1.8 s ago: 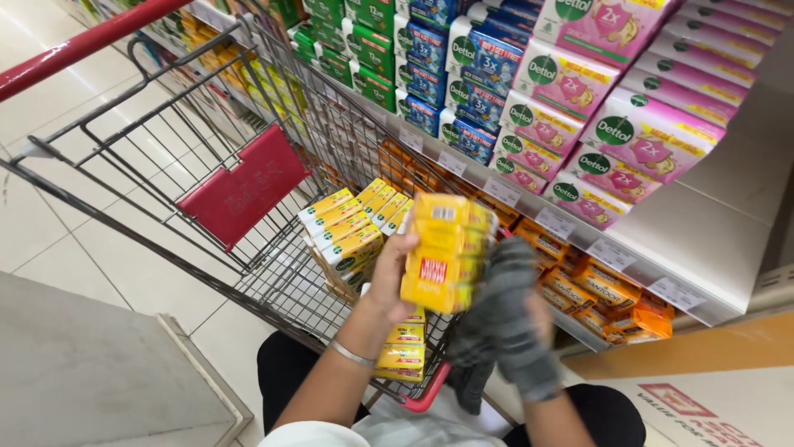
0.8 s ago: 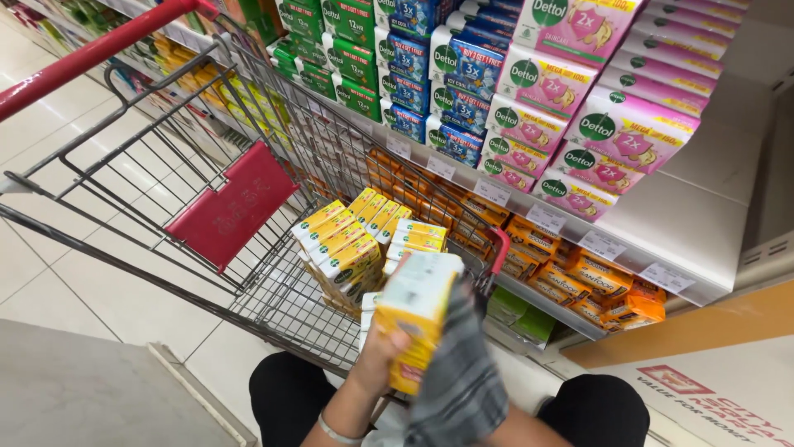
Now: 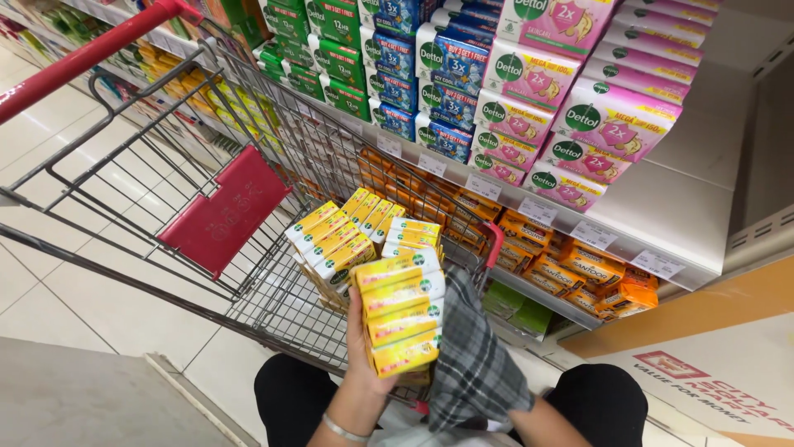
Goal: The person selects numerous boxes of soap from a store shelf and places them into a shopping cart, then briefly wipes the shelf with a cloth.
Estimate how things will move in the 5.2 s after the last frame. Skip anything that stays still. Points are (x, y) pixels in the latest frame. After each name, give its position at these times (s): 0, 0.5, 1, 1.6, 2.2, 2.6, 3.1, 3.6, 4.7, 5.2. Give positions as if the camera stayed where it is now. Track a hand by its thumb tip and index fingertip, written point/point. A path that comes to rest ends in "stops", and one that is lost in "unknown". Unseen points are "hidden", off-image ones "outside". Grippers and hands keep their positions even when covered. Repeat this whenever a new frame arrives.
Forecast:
yellow Dettol soap multipack: (401, 313) (406, 313) (397, 300) (422, 290) (444, 323) (430, 331) (422, 337) (437, 333) (391, 321) (469, 327)
grey plaid cloth: (471, 360) (456, 370) (451, 374) (441, 384) (498, 368) (484, 360) (485, 366) (464, 392) (482, 376) (542, 339)
left hand: (350, 290)/(398, 274) (384, 295)/(400, 271) (373, 294)/(392, 273) (381, 300)/(403, 285) (411, 352)/(404, 267) (416, 358)/(436, 309) (399, 353)/(441, 334) (440, 404)/(404, 276) (360, 353)/(361, 281) (435, 383)/(415, 292)
right hand: (425, 353)/(421, 328) (425, 346)/(444, 296) (432, 318)/(449, 274) (417, 345)/(434, 300) (452, 308)/(440, 277) (474, 291)/(474, 256) (442, 347)/(462, 279) (467, 391)/(473, 363) (455, 279)/(426, 277) (540, 276)/(525, 244)

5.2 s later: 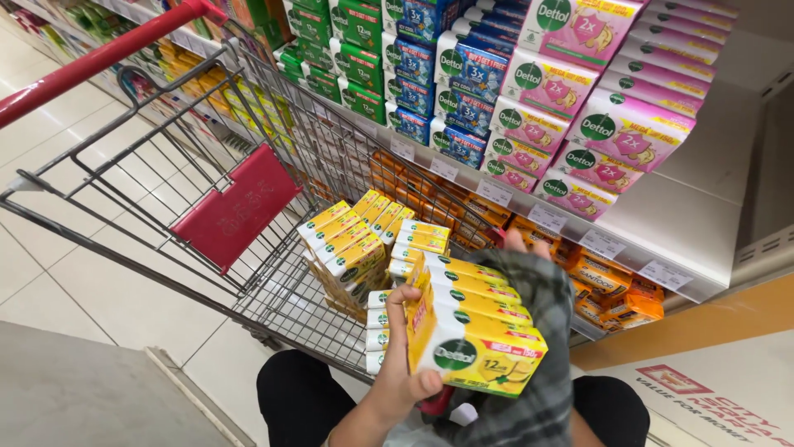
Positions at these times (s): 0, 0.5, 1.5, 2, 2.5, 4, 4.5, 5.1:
yellow Dettol soap multipack: (471, 325) (427, 313) (438, 297) (445, 302) (455, 309) (451, 331) (421, 322) (444, 351)
grey plaid cloth: (542, 341) (472, 342) (493, 350) (488, 363) (503, 383) (463, 391) (451, 368) (490, 390)
left hand: (437, 379)/(418, 290) (386, 327)/(423, 304) (444, 331)/(421, 284) (460, 355)/(429, 299) (465, 364)/(433, 307) (398, 340)/(437, 294) (379, 306)/(427, 291) (416, 364)/(430, 274)
right hand: (542, 279)/(527, 248) (448, 386)/(444, 367) (487, 299)/(483, 274) (483, 326)/(486, 293) (467, 352)/(456, 322) (503, 333)/(515, 310) (440, 396)/(443, 356) (489, 367)/(491, 347)

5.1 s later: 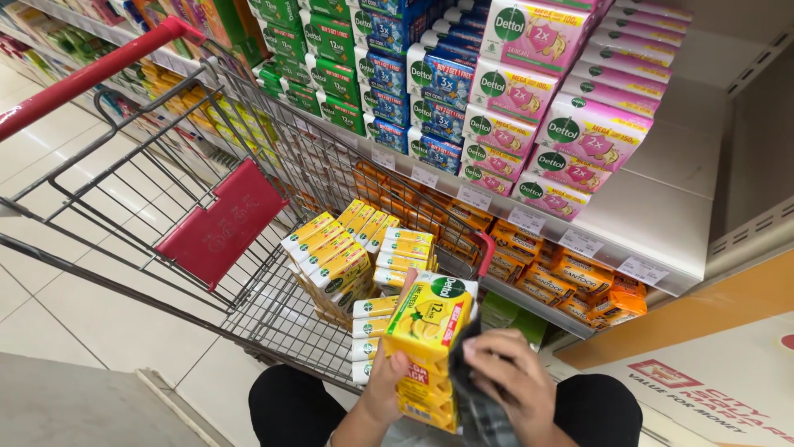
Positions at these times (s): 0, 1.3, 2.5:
yellow Dettol soap multipack: (429, 348) (400, 349) (309, 335)
grey plaid cloth: (478, 385) (447, 404) (384, 314)
left hand: (400, 360)/(416, 275) (356, 350)/(387, 271) (268, 342)/(292, 298)
right hand: (477, 363)/(477, 343) (457, 385)/(443, 366) (356, 276)/(357, 269)

